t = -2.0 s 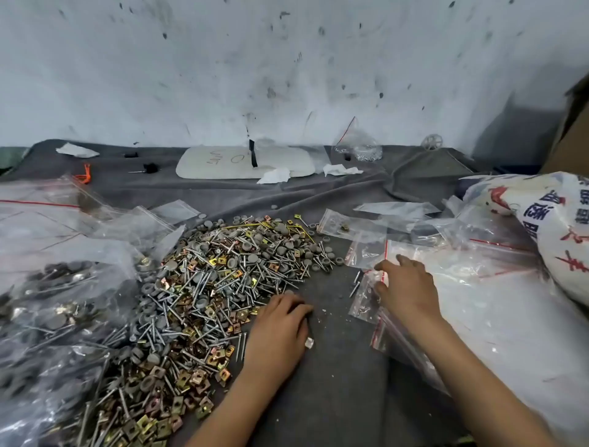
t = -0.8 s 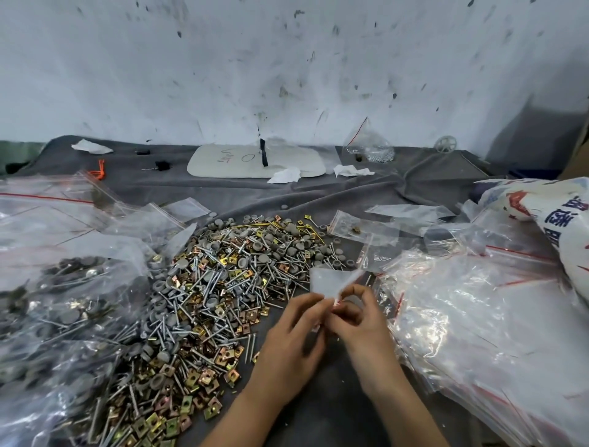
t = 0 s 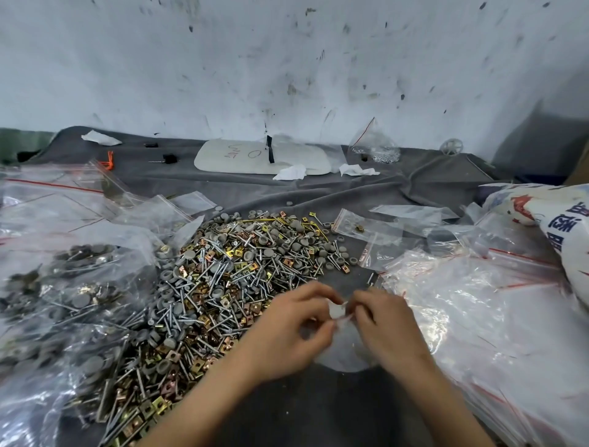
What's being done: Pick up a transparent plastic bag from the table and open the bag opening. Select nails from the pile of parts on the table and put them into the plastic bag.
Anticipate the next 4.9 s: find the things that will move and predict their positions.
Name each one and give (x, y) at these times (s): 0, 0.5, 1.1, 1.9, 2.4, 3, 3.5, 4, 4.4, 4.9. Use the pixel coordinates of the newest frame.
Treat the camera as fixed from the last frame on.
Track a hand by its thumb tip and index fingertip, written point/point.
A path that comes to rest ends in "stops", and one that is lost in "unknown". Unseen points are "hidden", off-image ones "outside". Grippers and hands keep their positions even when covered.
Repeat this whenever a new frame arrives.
clear zip bag with red strip: (344, 343) (326, 392) (313, 373) (307, 389) (299, 384) (309, 388) stops
silver nail: hidden hidden hidden hidden hidden (286, 323) (279, 379) (280, 381) (280, 384) hidden
silver nail: hidden hidden hidden hidden hidden hidden hidden (295, 286) (275, 368) (281, 385)
left hand: (335, 320)/(325, 332) (289, 346)/(289, 368) (258, 331)/(266, 340) (269, 343)/(273, 352) (262, 340)/(270, 345) (265, 337)/(270, 345) (259, 338)/(268, 343) stops
right hand: (357, 304)/(345, 314) (344, 329)/(327, 327) (309, 283)/(309, 282) (313, 278)/(305, 268) (295, 292)/(299, 291) (282, 309)/(287, 306) (313, 299)/(313, 295) (290, 284)/(288, 284) (307, 271)/(305, 271) (293, 287)/(291, 286)

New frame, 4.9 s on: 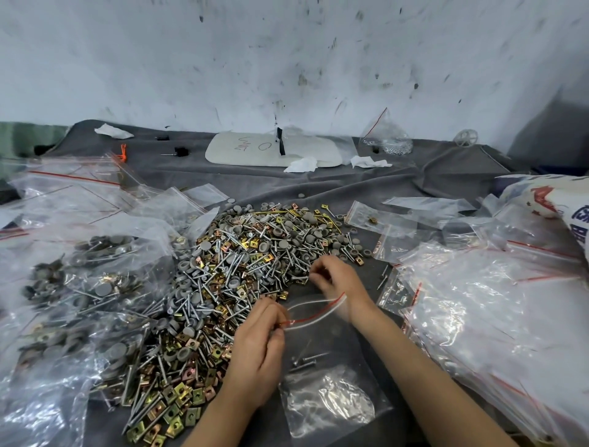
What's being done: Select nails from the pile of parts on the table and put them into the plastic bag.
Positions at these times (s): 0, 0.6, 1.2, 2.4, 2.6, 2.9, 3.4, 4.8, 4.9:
right hand: (309, 274)/(308, 273) (304, 279)/(298, 273) (305, 271)/(307, 267) (301, 275)/(305, 273) (302, 262)/(304, 262) (306, 254)/(306, 250) (321, 284)/(321, 278) (293, 300)/(295, 291) (298, 296)/(295, 283)

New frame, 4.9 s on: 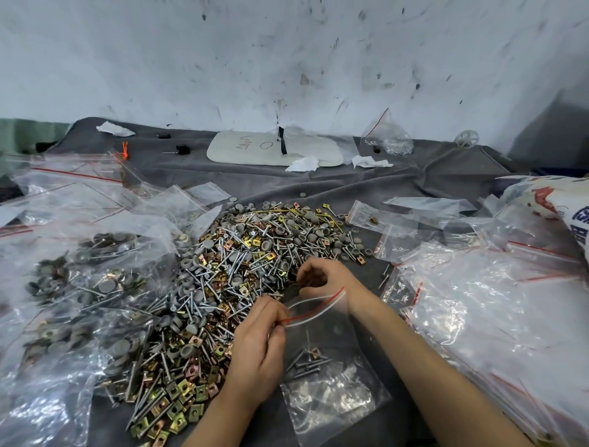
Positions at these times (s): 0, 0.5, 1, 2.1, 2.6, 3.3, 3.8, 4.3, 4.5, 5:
clear zip bag with red strip: (329, 365) (333, 366) (333, 375) (330, 363) (329, 355) (323, 364) (319, 356) stops
left hand: (280, 321)/(289, 326) (288, 312)/(295, 298) (293, 311)/(297, 305) (297, 312)/(302, 309) (296, 310)/(302, 309) (294, 310)/(299, 308) (288, 305)/(295, 303) stops
right hand: (299, 294)/(297, 282) (311, 285)/(304, 273) (297, 312)/(290, 302) (316, 289)/(305, 287) (316, 275)/(307, 264) (269, 259)/(269, 250) (282, 244)/(279, 240) (313, 255)/(304, 250) (314, 267)/(310, 263) (300, 273)/(303, 268)

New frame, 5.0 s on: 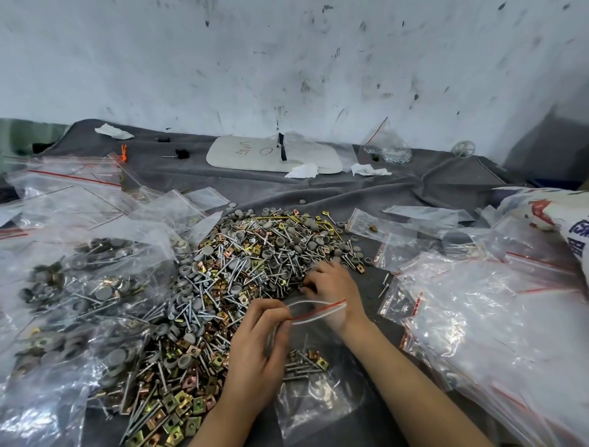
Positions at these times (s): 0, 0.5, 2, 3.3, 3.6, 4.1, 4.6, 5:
right hand: (299, 282)/(301, 277) (307, 311)/(309, 294) (355, 274)/(350, 266) (344, 284)/(341, 276) (346, 304)/(345, 296) (323, 272)/(326, 265) (331, 260)/(328, 257) (310, 277)/(311, 270)

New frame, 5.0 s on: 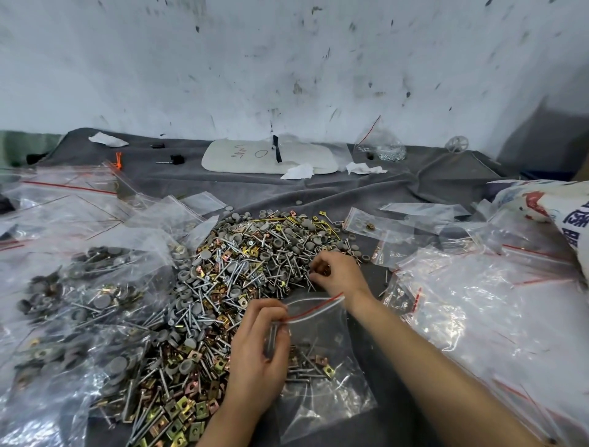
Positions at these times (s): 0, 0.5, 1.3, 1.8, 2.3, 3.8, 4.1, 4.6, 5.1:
left hand: (285, 323)/(292, 314) (283, 322)/(291, 314) (283, 322)/(290, 314) (285, 321)/(291, 313) (283, 318)/(290, 311) (271, 317)/(279, 308) stops
right hand: (309, 276)/(310, 269) (307, 262)/(307, 258) (316, 268)/(312, 266) (306, 263)/(311, 257) (298, 277)/(295, 273) (321, 251)/(319, 250) (309, 275)/(306, 270) (299, 273)/(301, 268) (302, 262)/(305, 263)

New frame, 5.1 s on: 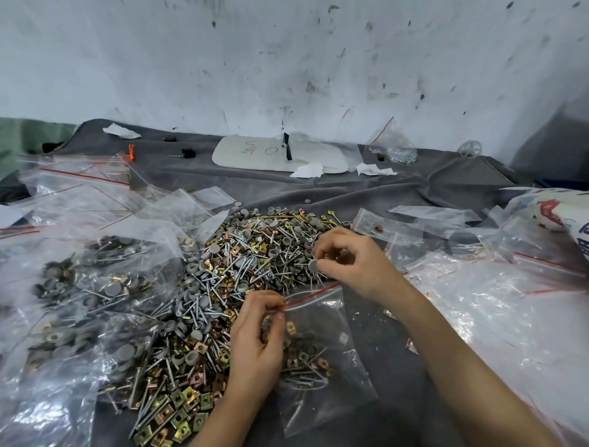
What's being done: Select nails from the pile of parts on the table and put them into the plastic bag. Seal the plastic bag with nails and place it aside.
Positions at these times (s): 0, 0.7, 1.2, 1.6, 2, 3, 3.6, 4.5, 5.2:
clear zip bag with red strip: (323, 358) (325, 364) (319, 360) (317, 344) (357, 328) (358, 351) (345, 354) (343, 362) (348, 363)
left hand: (279, 311)/(287, 304) (280, 314)/(289, 308) (280, 308)/(288, 304) (288, 300)/(294, 294) (331, 293)/(323, 293) (334, 307)/(358, 216) (344, 313)/(332, 313) (354, 325)/(343, 334) (365, 331)/(348, 343)
right hand: (310, 263)/(313, 263) (271, 255)/(269, 252) (281, 283)/(279, 282) (332, 303)/(330, 295) (388, 287)/(386, 283) (356, 324)/(361, 321) (342, 315)/(348, 319) (349, 333)/(361, 337) (362, 326)/(402, 348)

